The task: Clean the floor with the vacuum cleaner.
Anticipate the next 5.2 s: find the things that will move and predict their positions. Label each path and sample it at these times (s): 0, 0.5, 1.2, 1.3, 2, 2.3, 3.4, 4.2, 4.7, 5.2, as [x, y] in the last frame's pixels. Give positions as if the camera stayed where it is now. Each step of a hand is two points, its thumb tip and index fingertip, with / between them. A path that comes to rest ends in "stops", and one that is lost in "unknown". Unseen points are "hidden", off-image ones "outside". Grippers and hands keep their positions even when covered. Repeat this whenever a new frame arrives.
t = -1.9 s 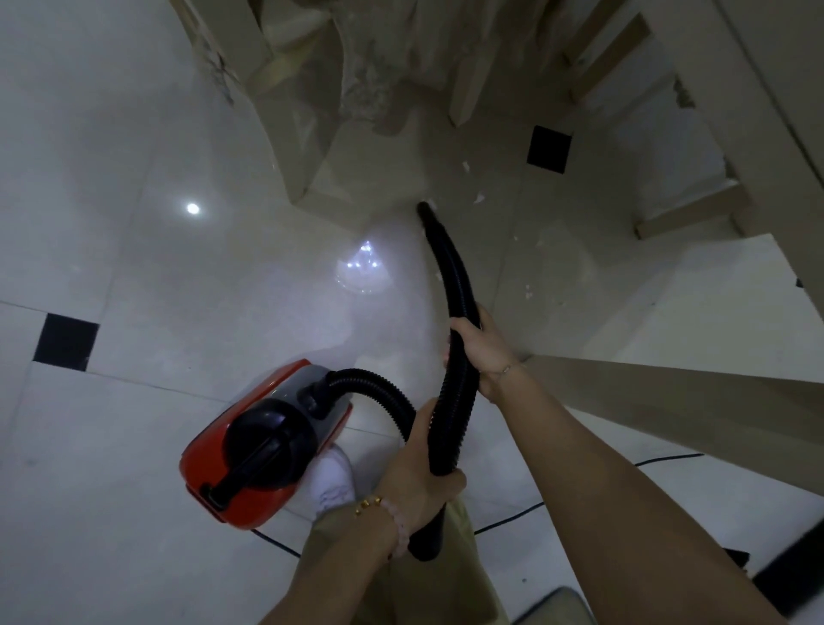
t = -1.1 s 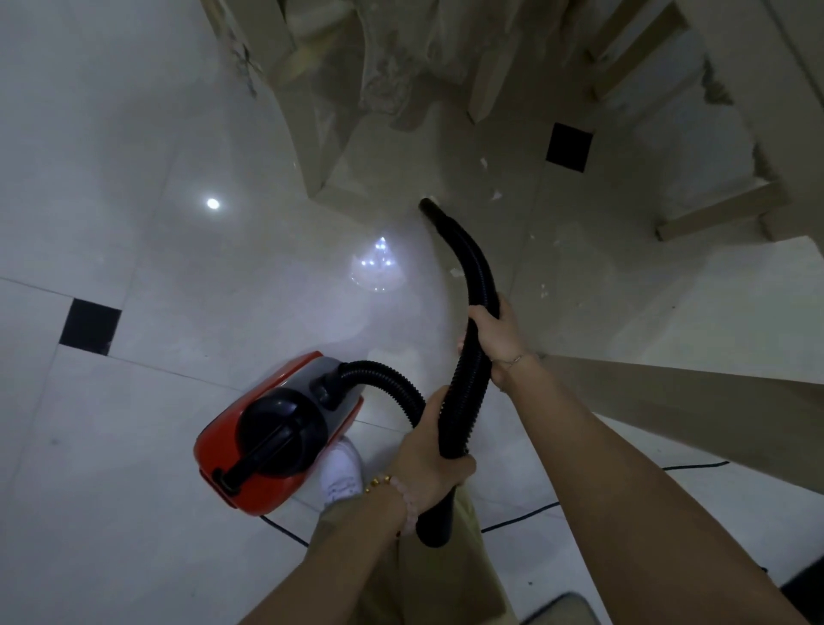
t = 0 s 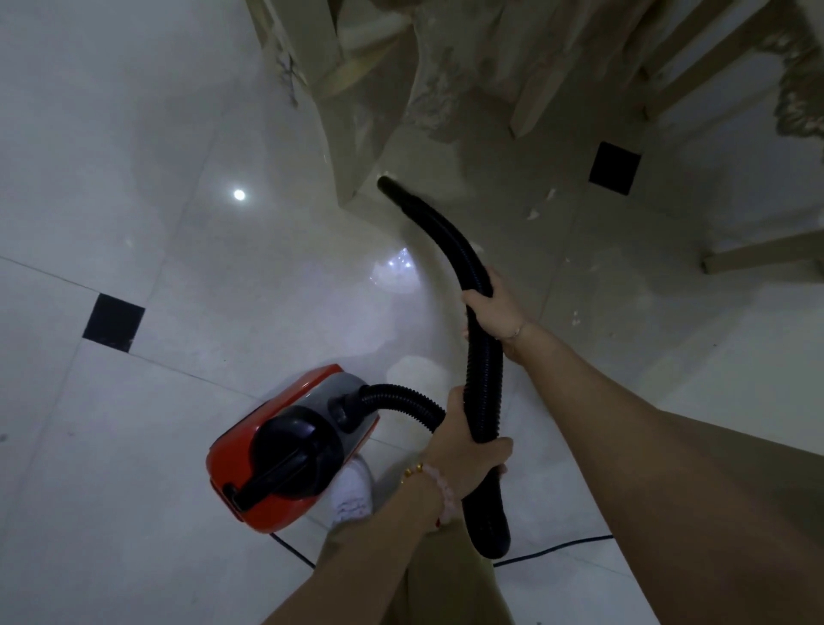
black ribbed vacuum hose: [484, 367] [497, 381] [527, 400] [532, 404] [543, 424] [546, 428] [514, 389] [528, 430] [510, 454] [493, 446]
left hand: [509, 440]/[493, 397] [511, 471]/[496, 422] [512, 509]/[514, 450] [515, 526]/[514, 459] [515, 546]/[505, 477] [521, 554]/[513, 485] [522, 506]/[507, 457] [509, 554]/[511, 496] [489, 583]/[491, 539] [500, 569]/[474, 508]
right hand: [463, 292]/[462, 275] [490, 309]/[497, 283] [512, 330]/[531, 313] [515, 313]/[555, 298] [548, 343]/[547, 325] [541, 348]/[543, 323] [497, 297]/[501, 273] [524, 352]/[522, 336] [504, 365]/[510, 340] [478, 348]/[477, 319]

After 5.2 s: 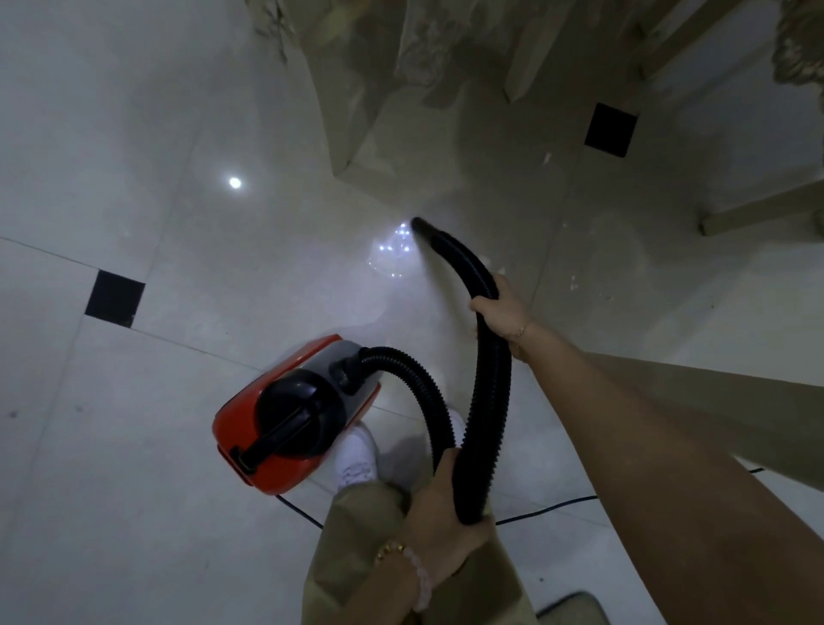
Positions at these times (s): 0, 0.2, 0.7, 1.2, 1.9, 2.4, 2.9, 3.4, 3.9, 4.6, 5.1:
black ribbed vacuum hose: [491, 393] [487, 381] [507, 396] [518, 449] [517, 464] [514, 448] [526, 460] [527, 482] [530, 478] [553, 451] [560, 426]
left hand: [499, 504]/[472, 445] [499, 494]/[483, 453] [497, 506]/[489, 448] [459, 558]/[462, 492] [462, 562]/[473, 532] [476, 559]/[475, 500] [474, 557]/[477, 502] [460, 580]/[475, 533] [468, 566]/[475, 511] [507, 531]/[503, 490] [531, 521]/[534, 494]
right hand: [474, 303]/[474, 277] [478, 294]/[486, 265] [498, 305]/[496, 281] [518, 361]/[519, 342] [522, 370]/[525, 352] [520, 356]/[521, 336] [533, 370]/[537, 351] [535, 394]/[535, 380] [542, 384]/[542, 371] [589, 374]/[588, 364] [562, 340]/[557, 328]

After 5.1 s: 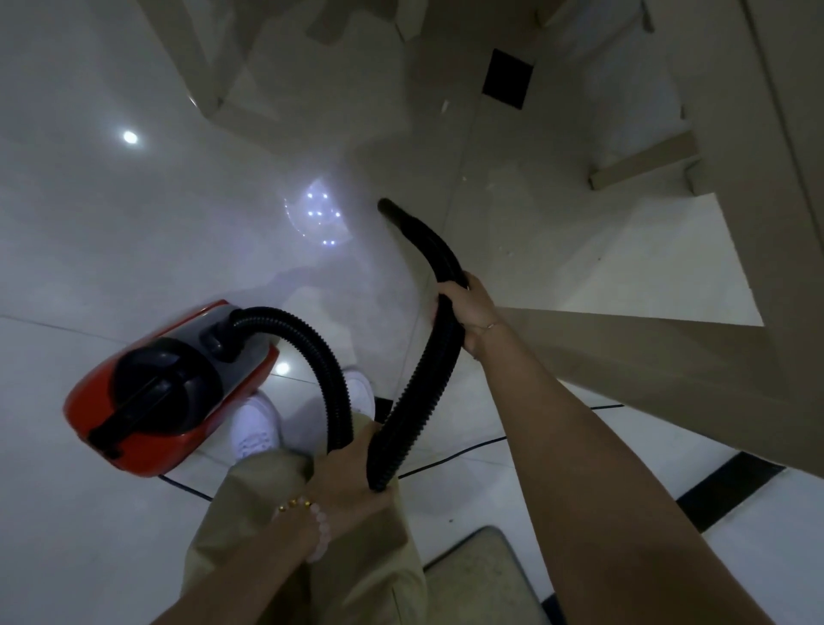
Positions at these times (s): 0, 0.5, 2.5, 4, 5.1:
black ribbed vacuum hose: [431, 374] [440, 375] [436, 354] [410, 297] [453, 263]
left hand: [397, 468]/[402, 442] [390, 452]/[389, 424] [405, 439]/[399, 399] [416, 372]/[401, 341] [449, 317]/[438, 285]
right hand: [438, 289]/[435, 278] [481, 312]/[486, 313] [483, 283]/[492, 295] [405, 220]/[404, 220] [497, 191]/[484, 203]

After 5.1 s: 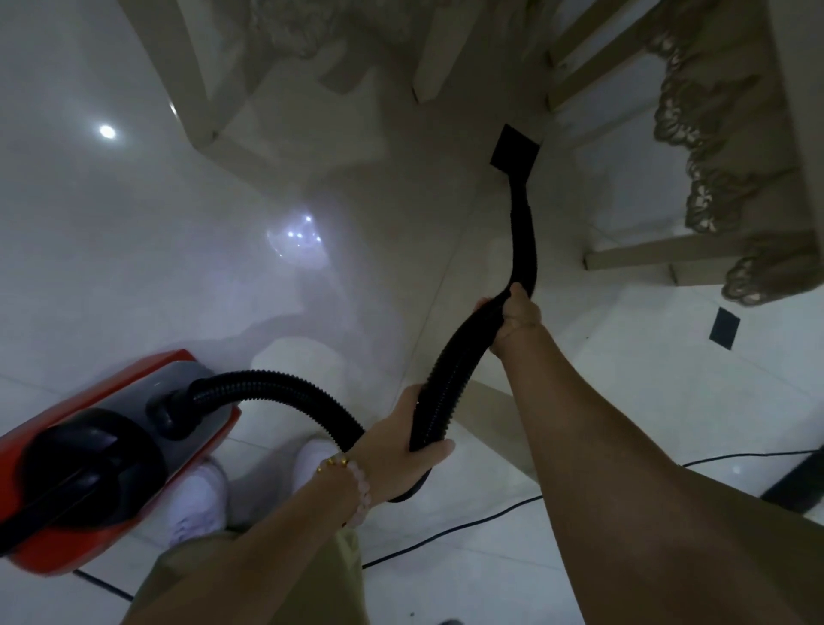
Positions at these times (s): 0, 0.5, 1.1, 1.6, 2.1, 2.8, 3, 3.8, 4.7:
black ribbed vacuum hose: [457, 358] [473, 409] [474, 402] [451, 397] [437, 366] [456, 397] [458, 406] [456, 419] [364, 432]
left hand: [454, 434]/[442, 390] [445, 466]/[442, 437] [447, 464]/[437, 438] [447, 442]/[436, 418] [454, 431]/[433, 383] [455, 444]/[445, 387] [459, 450]/[451, 393] [453, 468]/[448, 405] [378, 535]/[365, 477]

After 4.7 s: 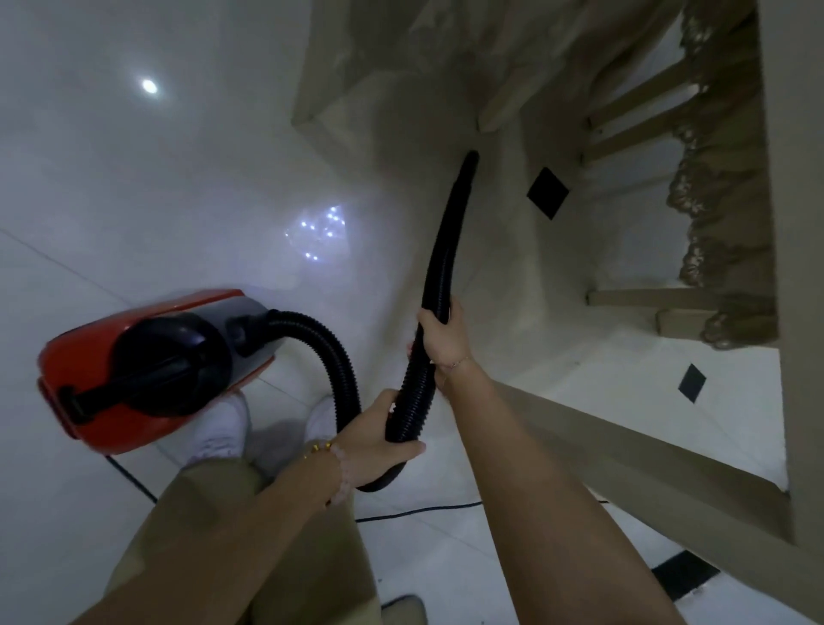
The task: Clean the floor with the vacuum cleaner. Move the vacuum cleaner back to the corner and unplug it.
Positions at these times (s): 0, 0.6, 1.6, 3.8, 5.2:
red and black canister vacuum cleaner: [163, 367] [163, 367] [163, 367] hidden outside
black ribbed vacuum hose: [421, 367] [317, 351] [173, 364] hidden hidden
left hand: [427, 440]/[417, 401] [340, 434]/[339, 400] [99, 425]/[44, 384] unknown
right hand: [420, 313]/[419, 297] [301, 280]/[336, 242] [65, 318]/[77, 245] unknown

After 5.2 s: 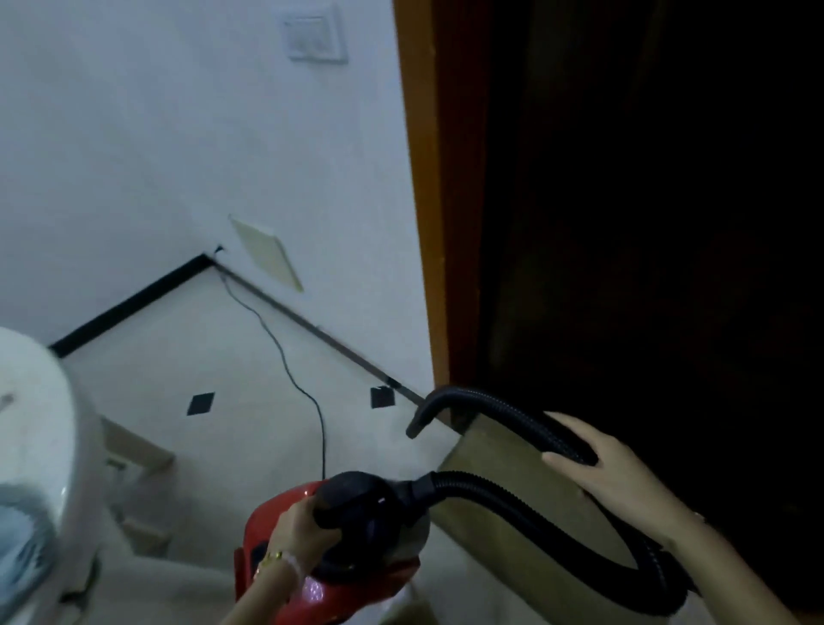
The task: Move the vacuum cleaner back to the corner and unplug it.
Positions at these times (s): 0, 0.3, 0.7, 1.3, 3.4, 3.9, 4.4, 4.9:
red and black canister vacuum cleaner: [341, 537] [246, 463] [203, 393] [157, 314] hidden hidden [181, 256] [182, 255]
black ribbed vacuum hose: [624, 522] [439, 378] [345, 279] [255, 208] [165, 211] [179, 220] [178, 221] [186, 224]
left hand: [330, 536]/[329, 527] [248, 465]/[240, 456] [201, 397]/[195, 390] [149, 315]/[143, 313] unknown
right hand: [538, 451]/[532, 408] [377, 349]/[370, 323] [306, 268]/[298, 256] [213, 200]/[213, 197] [153, 207]/[174, 217] [175, 222]/[183, 218] [177, 224]/[177, 218] [181, 227]/[186, 223]

